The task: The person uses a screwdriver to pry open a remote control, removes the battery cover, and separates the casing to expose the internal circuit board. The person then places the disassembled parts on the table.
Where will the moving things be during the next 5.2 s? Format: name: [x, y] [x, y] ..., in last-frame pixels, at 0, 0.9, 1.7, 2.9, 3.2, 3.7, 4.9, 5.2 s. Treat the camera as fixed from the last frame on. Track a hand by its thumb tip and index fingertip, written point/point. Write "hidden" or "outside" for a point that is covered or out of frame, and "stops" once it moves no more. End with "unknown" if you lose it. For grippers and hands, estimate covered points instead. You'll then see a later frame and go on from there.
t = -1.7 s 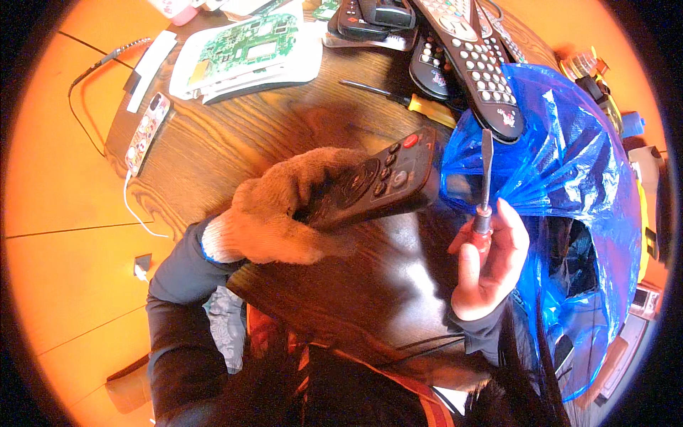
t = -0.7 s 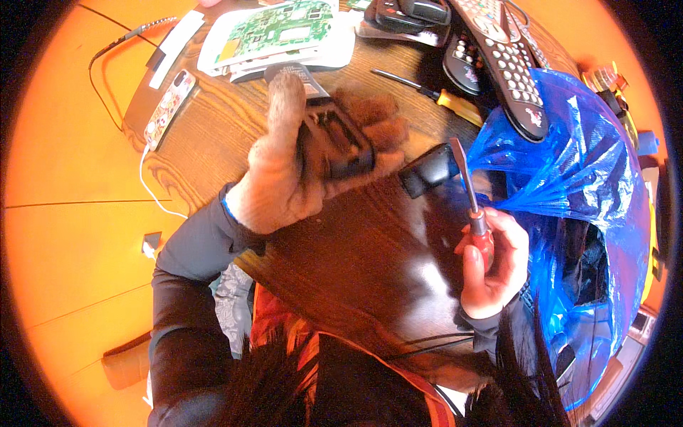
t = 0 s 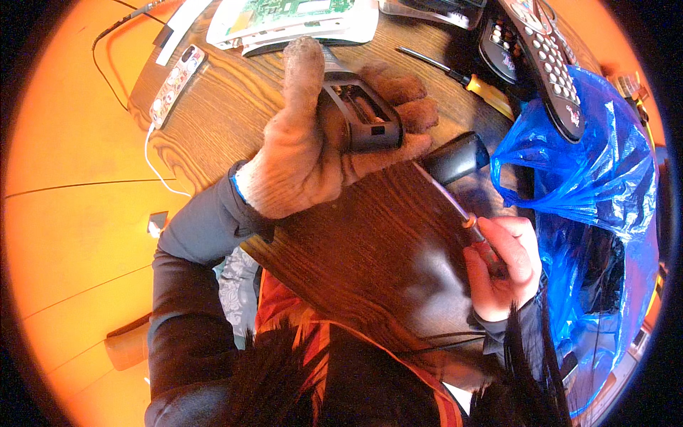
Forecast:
black remote control: [347, 96] [356, 113] [359, 117] [359, 118] [390, 168] [402, 199] [414, 198] [415, 198]
red-handled flathead screwdriver: [467, 219] [458, 225] [456, 224] [499, 235] [456, 325] [525, 238] [489, 255] [490, 258]
left hand: [290, 45]/[397, 74] [328, 46]/[408, 90] [328, 48]/[415, 91] [392, 98]/[428, 114] [419, 222]/[446, 194] [404, 280]/[445, 234] [385, 206]/[382, 172] [390, 206]/[385, 173]
right hand: [465, 248]/[476, 222] [464, 253]/[462, 229] [460, 248]/[461, 229] [459, 263]/[490, 225] [431, 270]/[468, 271] [464, 235]/[479, 228] [499, 273]/[484, 235] [501, 278]/[485, 240]

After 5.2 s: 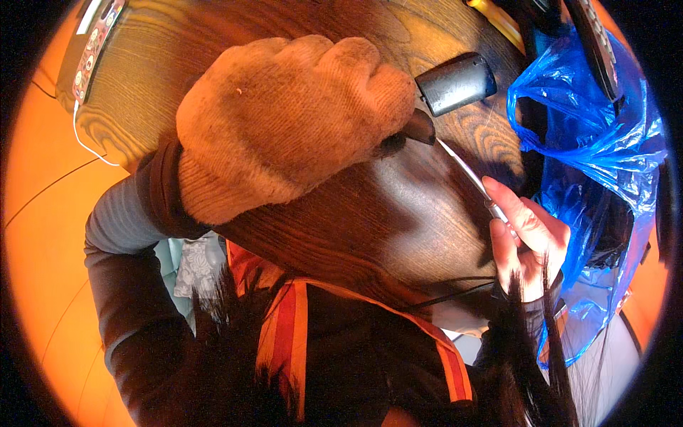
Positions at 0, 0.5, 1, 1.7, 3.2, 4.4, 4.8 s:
black remote control: [400, 128] [392, 106] [415, 80] [365, 169] [317, 155] [429, 186] [408, 241]
red-handled flathead screwdriver: [491, 203] [500, 204] [520, 185] [496, 210] [441, 180] [532, 194] [525, 202]
left hand: [366, 139]/[359, 98] [371, 140]/[377, 81] [395, 185]/[418, 77] [379, 228]/[411, 181] [355, 159]/[340, 119] [443, 263]/[457, 221] [472, 251]/[457, 232]
right hand: [502, 225]/[487, 182] [492, 227]/[495, 169] [508, 211]/[517, 151] [495, 227]/[490, 188] [464, 219]/[448, 178] [509, 230]/[529, 158] [449, 323]/[481, 180]

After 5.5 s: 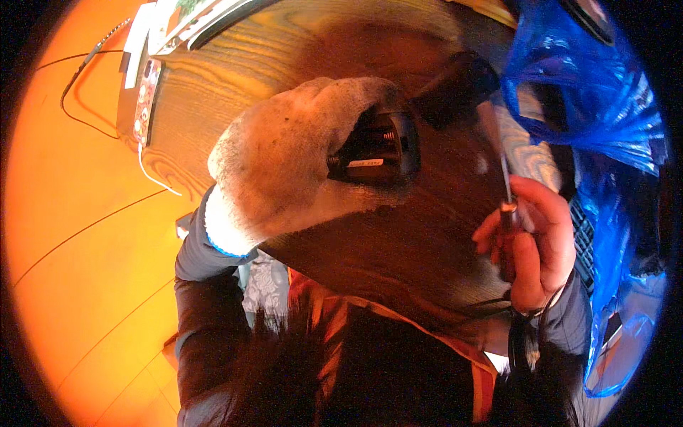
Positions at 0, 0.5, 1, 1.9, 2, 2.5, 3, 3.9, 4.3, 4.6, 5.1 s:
black remote control: [365, 149] [353, 178] [352, 177] [347, 172] [339, 163] [345, 165] [334, 162] [349, 165] [352, 163] [354, 160] [353, 172]
red-handled flathead screwdriver: [508, 203] [492, 220] [471, 216] [487, 208] [485, 209] [473, 219] [456, 222] [445, 210] [447, 216] [462, 216] [486, 196]
left hand: [369, 184]/[383, 91] [353, 206]/[366, 111] [359, 210]/[377, 113] [357, 226]/[381, 124] [358, 235]/[381, 125] [358, 232]/[382, 126] [353, 225]/[373, 115] [346, 195]/[352, 136] [346, 193]/[347, 148] [359, 185]/[360, 136] [373, 216]/[376, 153]
right hand: [501, 244]/[506, 180] [497, 243]/[479, 199] [488, 245]/[469, 206] [489, 237]/[470, 189] [495, 235]/[473, 187] [492, 248]/[466, 201] [475, 248]/[454, 213] [478, 246]/[455, 211] [470, 248]/[450, 208] [481, 239]/[455, 204] [498, 224]/[473, 185]

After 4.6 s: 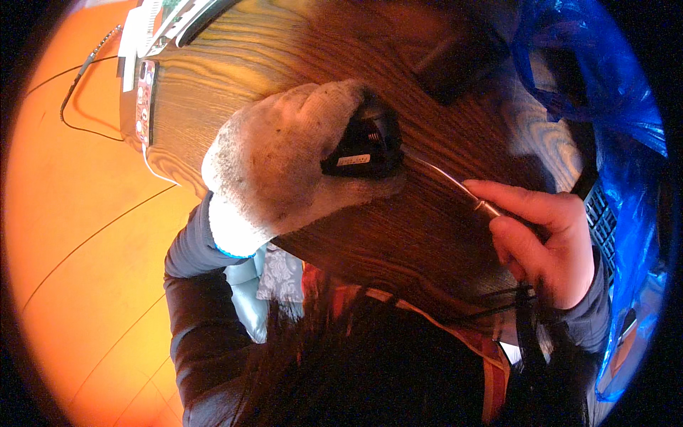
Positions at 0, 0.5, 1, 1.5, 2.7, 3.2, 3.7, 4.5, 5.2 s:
black remote control: [360, 144] [357, 158] [340, 180] [341, 196] [337, 203] [344, 194] [311, 150] [348, 178] [364, 193]
red-handled flathead screwdriver: [479, 203] [505, 180] [463, 202] [450, 213] [450, 223] [468, 225] [528, 183] [476, 206] [461, 198]
left hand: [367, 171]/[364, 118] [381, 205]/[382, 136] [363, 227]/[363, 174] [342, 231]/[352, 173] [341, 246]/[347, 190] [353, 226]/[363, 143] [352, 209]/[349, 105] [365, 217]/[373, 122] [365, 223]/[383, 138]
right hand: [499, 228]/[472, 189] [518, 211]/[491, 168] [482, 235]/[464, 195] [493, 241]/[463, 212] [475, 253]/[453, 214] [486, 239]/[450, 214] [522, 218]/[507, 165] [490, 233]/[471, 193] [487, 237]/[467, 196]

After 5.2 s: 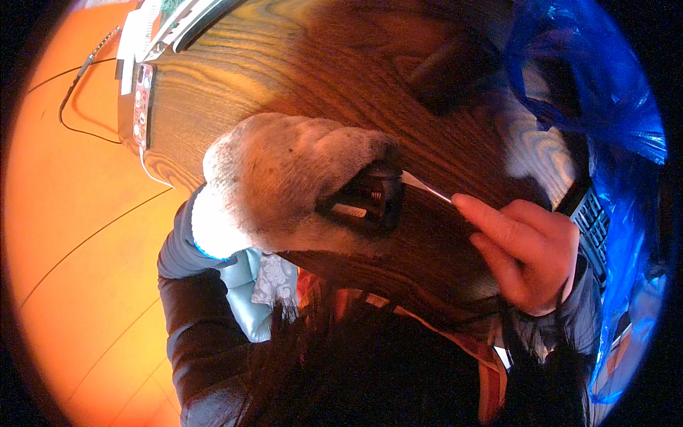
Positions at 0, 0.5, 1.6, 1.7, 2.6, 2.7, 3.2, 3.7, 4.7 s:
black remote control: [360, 200] [384, 206] [332, 137] [343, 147] [363, 169] [363, 168] [358, 152] [314, 114] [355, 165]
red-handled flathead screwdriver: [457, 204] [474, 226] [478, 212] [478, 210] [459, 213] [456, 216] [480, 208] [475, 203] [473, 205]
left hand: [360, 229]/[378, 145] [378, 193]/[387, 145] [340, 166]/[349, 95] [346, 181]/[355, 121] [340, 199]/[367, 120] [343, 195]/[368, 119] [359, 177]/[377, 86] [337, 164]/[328, 94] [347, 199]/[348, 149]
right hand: [483, 242]/[463, 202] [489, 244]/[460, 214] [496, 242]/[475, 195] [495, 243]/[474, 197] [488, 242]/[463, 209] [483, 248]/[463, 211] [494, 230]/[467, 199] [487, 232]/[466, 184] [502, 234]/[483, 210]

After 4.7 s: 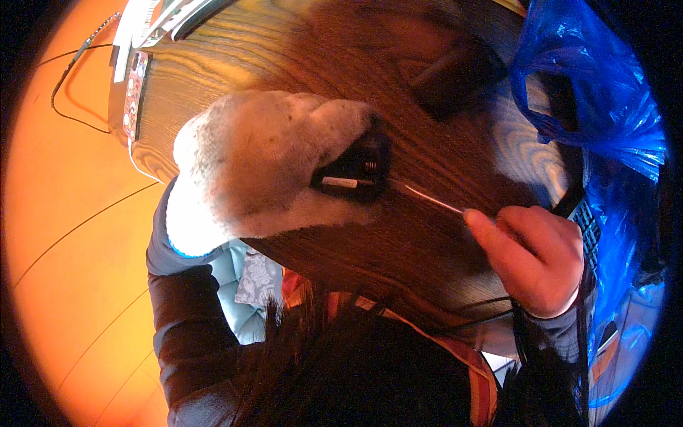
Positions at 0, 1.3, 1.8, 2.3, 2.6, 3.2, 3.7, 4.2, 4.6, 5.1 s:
black remote control: [349, 169] [267, 132] [380, 127] [419, 134] [459, 151] [385, 83] [361, 79] [383, 64] [388, 69] [365, 90]
red-handled flathead screwdriver: [467, 215] [461, 233] [520, 209] [535, 225] [565, 234] [596, 228] [501, 220] [484, 223] [481, 234] [506, 207]
left hand: [338, 203]/[343, 152] [312, 190]/[301, 113] [471, 247]/[505, 239] [438, 289]/[463, 302] [429, 202]/[423, 90] [369, 40]/[429, 35] [373, 50]/[409, 29] [443, 75]/[447, 62] [443, 61]/[452, 56] [387, 23]/[432, 40]
right hand: [495, 245]/[478, 220] [467, 265]/[461, 215] [467, 295]/[485, 226] [462, 305]/[492, 245] [469, 305]/[518, 247] [583, 245]/[553, 234] [506, 244]/[500, 204] [500, 251]/[484, 220] [488, 259]/[466, 219] [502, 243]/[515, 188]

